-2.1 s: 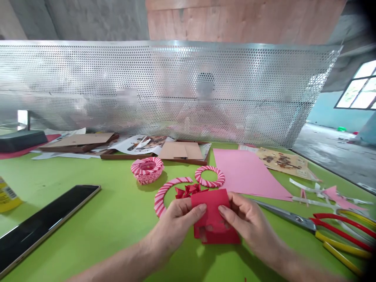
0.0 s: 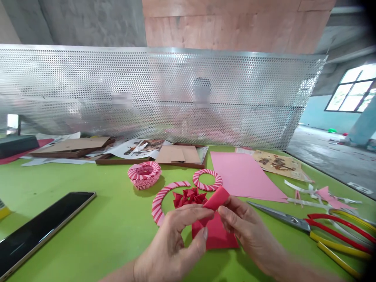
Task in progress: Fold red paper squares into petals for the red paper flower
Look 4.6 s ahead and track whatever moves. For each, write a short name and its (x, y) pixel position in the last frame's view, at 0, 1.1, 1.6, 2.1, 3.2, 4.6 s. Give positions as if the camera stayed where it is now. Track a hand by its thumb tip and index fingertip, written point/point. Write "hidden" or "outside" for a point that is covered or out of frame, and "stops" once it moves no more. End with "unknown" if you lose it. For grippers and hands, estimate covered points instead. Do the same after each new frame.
red paper square: (214, 204) (211, 236) (212, 230) (217, 244) (205, 236) (215, 247)
left hand: (207, 230)/(213, 214) (212, 225)/(214, 239) (207, 220)/(207, 232) (211, 241)/(208, 249) (206, 226)/(199, 234) (216, 240)/(209, 248)
right hand: (220, 209)/(217, 210) (211, 234)/(215, 240) (212, 228)/(214, 235) (213, 239)/(214, 238) (220, 210)/(227, 226) (213, 231)/(220, 242)

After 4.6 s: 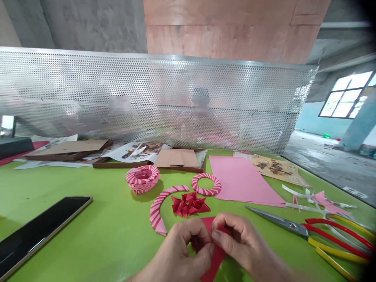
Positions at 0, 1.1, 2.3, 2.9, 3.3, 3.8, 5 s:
red paper square: (215, 253) (214, 226) (221, 216) (217, 217) (215, 223) (216, 218) (217, 227)
left hand: (216, 246)/(208, 254) (206, 217)/(203, 236) (198, 198)/(201, 207) (215, 214)/(211, 228) (217, 217)/(214, 230) (217, 217)/(215, 233) (211, 214)/(212, 228)
right hand: (213, 236)/(220, 247) (210, 238)/(212, 241) (221, 212)/(223, 225) (217, 214)/(217, 225) (216, 219)/(208, 216) (217, 217)/(214, 219) (225, 221)/(209, 216)

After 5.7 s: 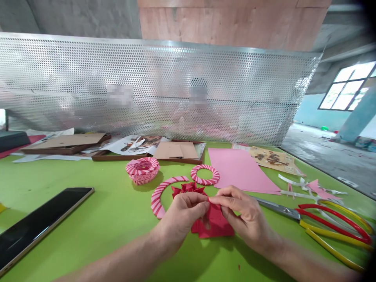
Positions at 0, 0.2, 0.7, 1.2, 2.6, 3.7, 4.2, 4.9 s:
red paper square: (214, 211) (211, 205) (211, 206) (215, 204) (218, 225) (214, 204) (211, 211) (208, 201)
left hand: (211, 205)/(215, 213) (209, 200)/(213, 206) (211, 198)/(212, 212) (216, 202)/(216, 216) (220, 228)/(210, 236) (213, 208)/(208, 223) (211, 202)/(205, 216) (207, 206)/(203, 212)
right hand: (221, 207)/(206, 203) (224, 199)/(214, 186) (214, 204)/(214, 211) (217, 198)/(218, 208) (219, 207)/(226, 218) (218, 195)/(220, 207) (214, 205)/(219, 217) (214, 198)/(221, 211)

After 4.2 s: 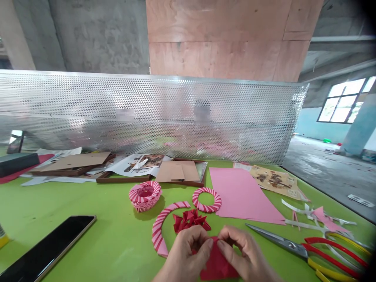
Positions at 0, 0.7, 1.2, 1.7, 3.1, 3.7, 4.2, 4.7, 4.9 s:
red paper square: (215, 248) (212, 238) (209, 225) (211, 229) (214, 245) (204, 235) (204, 240) (208, 238) (209, 240)
left hand: (214, 238)/(209, 254) (210, 243)/(207, 251) (212, 231)/(209, 245) (215, 236)/(211, 250) (220, 241)/(216, 225) (213, 232)/(212, 242) (209, 235)/(208, 237) (205, 229)/(204, 239) (209, 234)/(209, 254)
right hand: (218, 242)/(223, 256) (217, 235)/(224, 249) (225, 241)/(218, 219) (229, 242)/(218, 219) (229, 252)/(219, 249) (236, 255)/(222, 251) (225, 260)/(219, 260) (234, 252)/(224, 249) (232, 256)/(223, 255)

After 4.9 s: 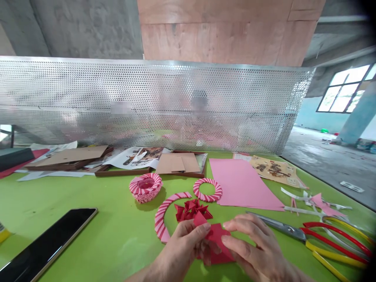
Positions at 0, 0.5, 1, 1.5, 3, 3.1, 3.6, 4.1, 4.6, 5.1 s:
red paper square: (211, 229) (204, 226) (204, 228) (206, 231) (212, 230) (215, 235) (225, 220) (207, 224) (212, 230) (212, 230)
left hand: (211, 223)/(212, 241) (208, 222)/(209, 234) (205, 219)/(208, 230) (211, 228)/(211, 243) (211, 224)/(211, 248) (215, 230)/(213, 253) (221, 247)/(221, 229) (210, 222)/(212, 241) (214, 229)/(210, 252) (217, 231)/(217, 252)
right hand: (234, 243)/(225, 242) (230, 237)/(220, 223) (227, 234)/(219, 215) (225, 243)/(216, 240) (230, 243)/(221, 230) (229, 236)/(222, 220) (230, 216)/(231, 223) (221, 233)/(221, 251) (229, 251)/(218, 251) (232, 250)/(222, 245)

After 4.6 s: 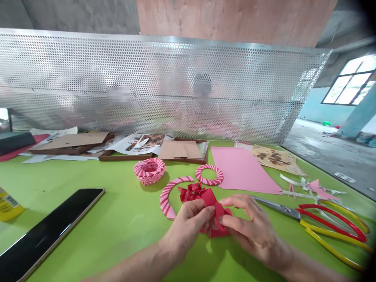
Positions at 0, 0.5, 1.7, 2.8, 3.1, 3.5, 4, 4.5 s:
left hand: (217, 206)/(213, 225) (220, 208)/(220, 225) (223, 213)/(226, 228) (228, 222)/(229, 232) (223, 222)/(229, 230) (224, 221)/(228, 228) (224, 218)/(225, 227) (221, 208)/(217, 222)
right hand: (230, 224)/(220, 225) (233, 224)/(224, 219) (224, 209)/(230, 216) (220, 216)/(226, 226) (220, 218)/(227, 229) (219, 226)/(220, 235) (221, 219)/(228, 234) (221, 217)/(227, 232)

